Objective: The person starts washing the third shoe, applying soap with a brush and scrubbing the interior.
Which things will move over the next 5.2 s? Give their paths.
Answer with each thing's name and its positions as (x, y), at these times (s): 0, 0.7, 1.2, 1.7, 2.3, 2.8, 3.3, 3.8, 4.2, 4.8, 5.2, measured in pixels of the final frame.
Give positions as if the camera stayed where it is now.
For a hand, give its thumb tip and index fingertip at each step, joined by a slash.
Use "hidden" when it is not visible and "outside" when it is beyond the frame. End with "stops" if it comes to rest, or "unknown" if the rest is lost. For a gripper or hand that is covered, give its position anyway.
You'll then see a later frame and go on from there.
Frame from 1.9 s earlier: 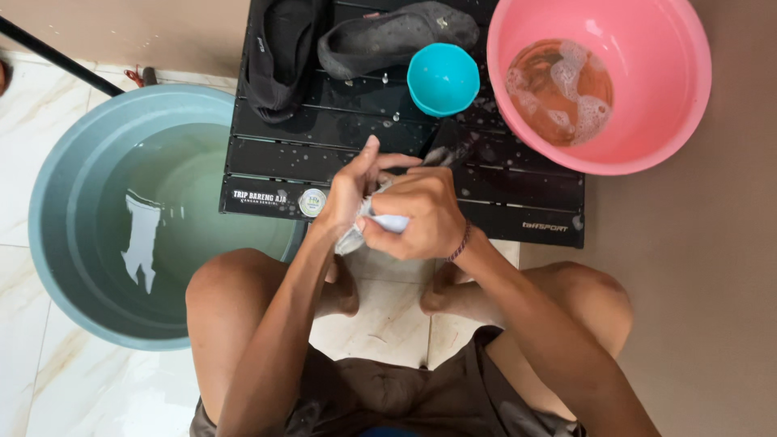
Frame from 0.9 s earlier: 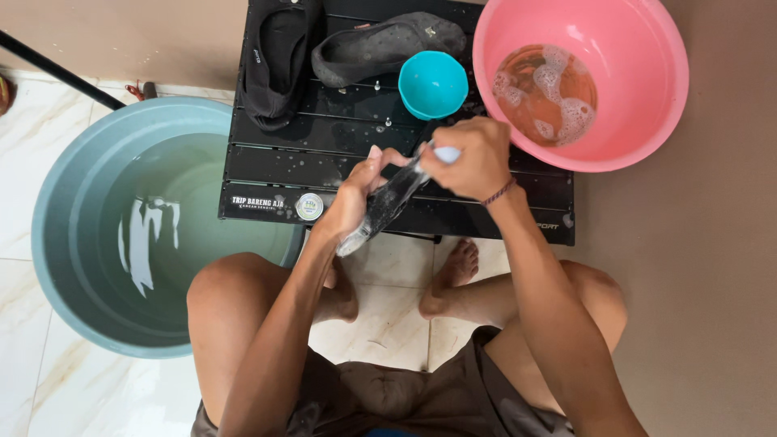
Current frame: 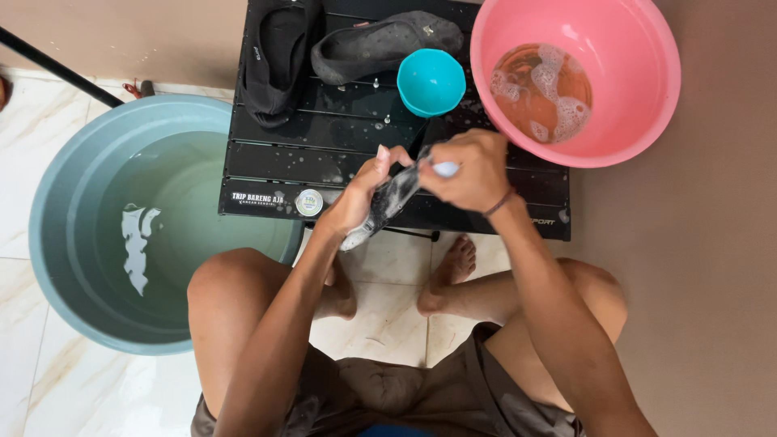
pale blue scrub brush: (446, 161) (431, 158) (415, 183) (400, 196) (438, 153) (421, 174) (443, 152) (430, 168) (423, 165) (416, 190) (413, 187)
left hand: (389, 146)/(414, 159) (400, 136)/(432, 164) (361, 133)/(421, 177) (362, 141)/(421, 177) (367, 136)/(421, 176) (378, 136)/(418, 193) (385, 140)/(407, 176) (374, 135)/(426, 171) (368, 133)/(417, 167) (401, 175)/(396, 201) (401, 211)/(403, 198)
right hand: (419, 162)/(448, 172) (409, 154)/(438, 164) (393, 179)/(419, 194) (374, 192)/(399, 208) (416, 145)/(438, 162) (395, 171)/(414, 184) (429, 143)/(449, 161) (399, 170)/(420, 181) (397, 164)/(418, 180) (403, 178)/(426, 200) (405, 173)/(426, 197)

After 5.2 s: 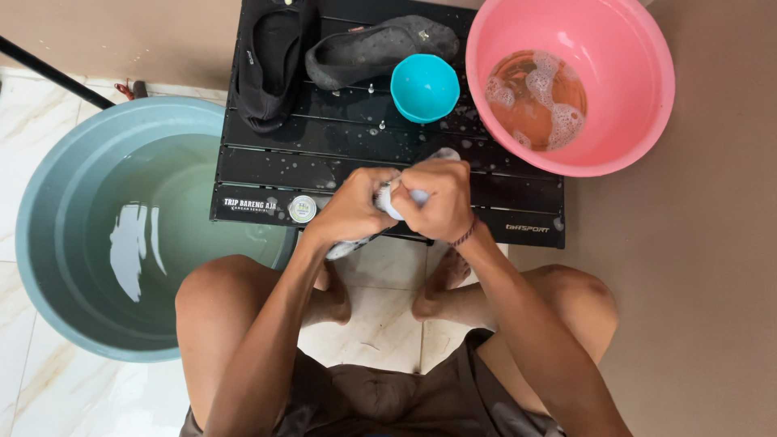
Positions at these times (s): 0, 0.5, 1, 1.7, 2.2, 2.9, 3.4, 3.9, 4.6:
black slip-on shoe: (388, 204) (390, 198) (386, 198) (396, 194) (362, 179) (387, 209) (367, 217) (375, 228) (375, 221)
pale blue scrub brush: (408, 194) (427, 191) (435, 173) (386, 240) (496, 143) (450, 141) (418, 164) (450, 138) (429, 154)
left hand: (396, 218)/(398, 205) (394, 212)/(399, 201) (380, 187)/(403, 181) (387, 185)/(404, 182) (350, 213)/(365, 206) (435, 200)/(433, 152) (407, 211)/(410, 149) (418, 234)/(430, 166) (405, 233)/(411, 165)
right hand: (400, 180)/(420, 204) (407, 188)/(419, 201) (426, 164)/(434, 179) (363, 237)/(376, 254) (511, 91)/(528, 147) (445, 115)/(455, 120) (403, 148)/(419, 150) (454, 111)/(461, 122) (428, 136)/(440, 145)

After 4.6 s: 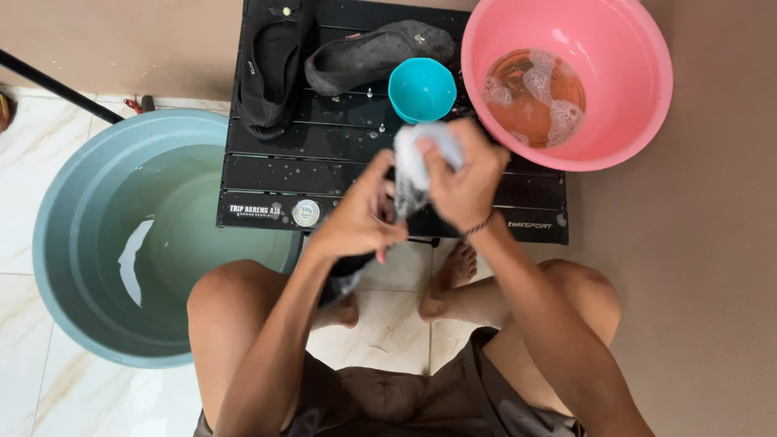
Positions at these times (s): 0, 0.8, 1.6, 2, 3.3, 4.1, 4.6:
black slip-on shoe: (376, 221) (404, 214) (372, 200) (374, 194) (382, 184) stops
pale blue scrub brush: (427, 153) (465, 143) (467, 139) (410, 175) (437, 160) (421, 170) (424, 176)
left hand: (406, 233)/(411, 165) (394, 240)/(381, 236) (350, 193)/(332, 220) (368, 174)/(356, 213) (347, 179)/(338, 197) (371, 190)/(354, 215) (370, 188)/(354, 214)
right hand: (425, 135)/(438, 144) (475, 118)/(472, 131) (484, 107)/(473, 123) (399, 142)/(417, 162) (422, 155)/(436, 161) (414, 154)/(434, 176) (418, 157)/(436, 180)

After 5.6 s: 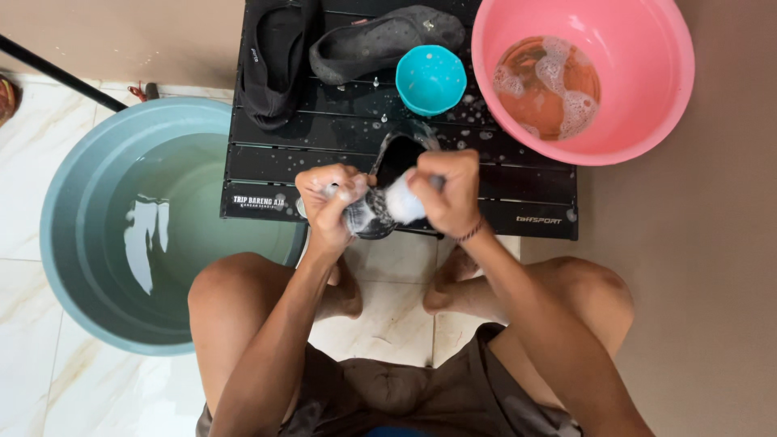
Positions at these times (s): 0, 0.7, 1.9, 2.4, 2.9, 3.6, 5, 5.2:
black slip-on shoe: (392, 180) (379, 170) (396, 200) (408, 194) (397, 203) (394, 206) (397, 205) (387, 188)
pale blue scrub brush: (412, 195) (596, 90) (527, 90) (447, 152) (418, 191) (423, 172) (426, 153) (397, 189)
left hand: (365, 182)/(348, 203) (327, 208)/(306, 211) (401, 160)/(415, 151) (378, 138)/(427, 142) (362, 139)/(435, 153) (366, 147)/(433, 163) (369, 147)/(433, 160) (338, 143)/(404, 150)
right hand: (411, 175)/(425, 196) (633, 42)/(628, 81) (531, 64)/(531, 69) (421, 144)/(452, 159) (386, 189)/(416, 207) (403, 164)/(433, 157) (402, 150)/(420, 139) (371, 192)/(389, 181)

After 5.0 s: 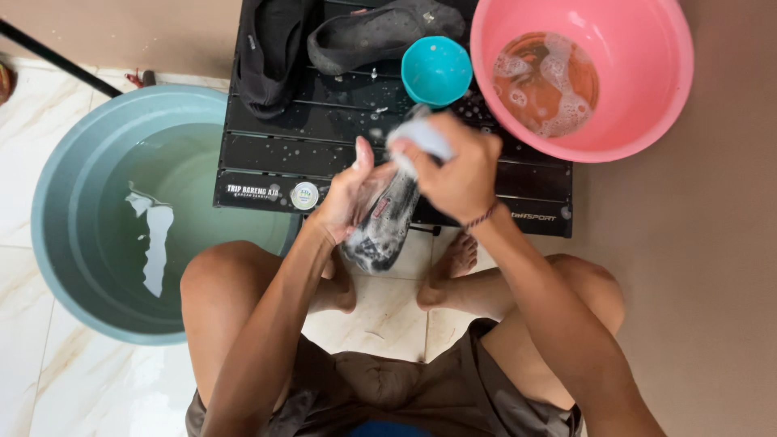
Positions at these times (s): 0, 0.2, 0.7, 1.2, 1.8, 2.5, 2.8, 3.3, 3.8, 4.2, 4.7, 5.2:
black slip-on shoe: (391, 197) (381, 180) (376, 175) (376, 176) (372, 168) (396, 191) (389, 184) (391, 186) (388, 185) (390, 186) (397, 187) (392, 194)
pale blue scrub brush: (420, 144) (390, 179) (382, 204) (386, 188) (376, 234) (450, 142) (377, 249) (390, 232) (400, 212) (377, 264) (395, 226) (398, 222)
left hand: (364, 137)/(428, 152) (333, 132)/(400, 142) (318, 130)/(403, 135) (322, 137)/(397, 141) (311, 124)/(396, 128) (363, 131)/(437, 153) (373, 137)/(426, 149) (369, 141)/(432, 159) (364, 140)/(428, 156) (358, 142)/(427, 156) (370, 146)/(434, 164) (359, 155)/(423, 175)
right hand: (396, 140)/(414, 129) (364, 182)/(382, 171) (350, 211)/(373, 191) (355, 201)/(380, 181) (346, 247)/(374, 230) (421, 140)/(468, 156) (344, 274)/(377, 273) (357, 255)/(384, 251) (363, 229)/(402, 232) (349, 278)/(376, 281) (361, 239)/(396, 244) (359, 235)/(397, 242)

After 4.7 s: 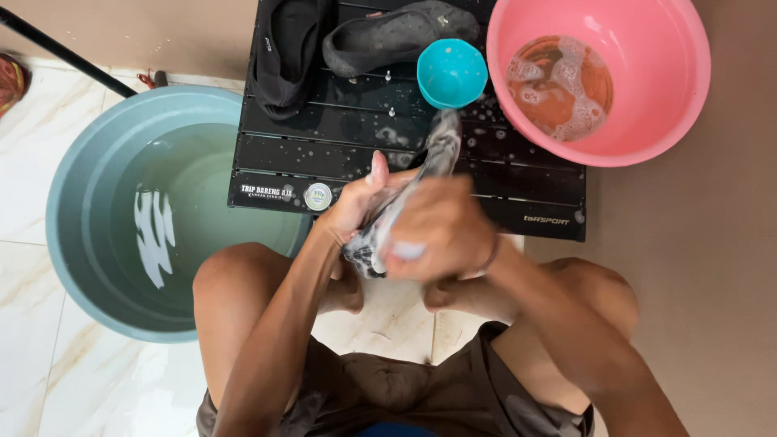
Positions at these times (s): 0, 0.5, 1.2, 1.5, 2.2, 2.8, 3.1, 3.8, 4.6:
black slip-on shoe: (407, 194) (402, 201) (402, 197) (398, 209) (387, 207) (382, 208) (370, 212) (382, 210) (395, 217)
pale blue scrub brush: (408, 233) (411, 229) (388, 251) (458, 176) (461, 173) (452, 176) (429, 212) (426, 237) (438, 215)
left hand: (381, 154)/(443, 171) (369, 163)/(432, 182) (395, 165)/(403, 182) (416, 176)/(423, 170) (442, 232)/(413, 212) (424, 239)/(402, 224) (417, 243)/(394, 222) (426, 257)/(412, 219) (366, 168)/(402, 190)
right hand: (375, 247)/(409, 251) (373, 243)/(410, 249) (362, 265)/(396, 272) (422, 177)/(463, 192) (427, 174)/(471, 191) (422, 177)/(458, 194) (405, 223)/(444, 235) (400, 254)/(428, 264) (414, 230)/(447, 242)

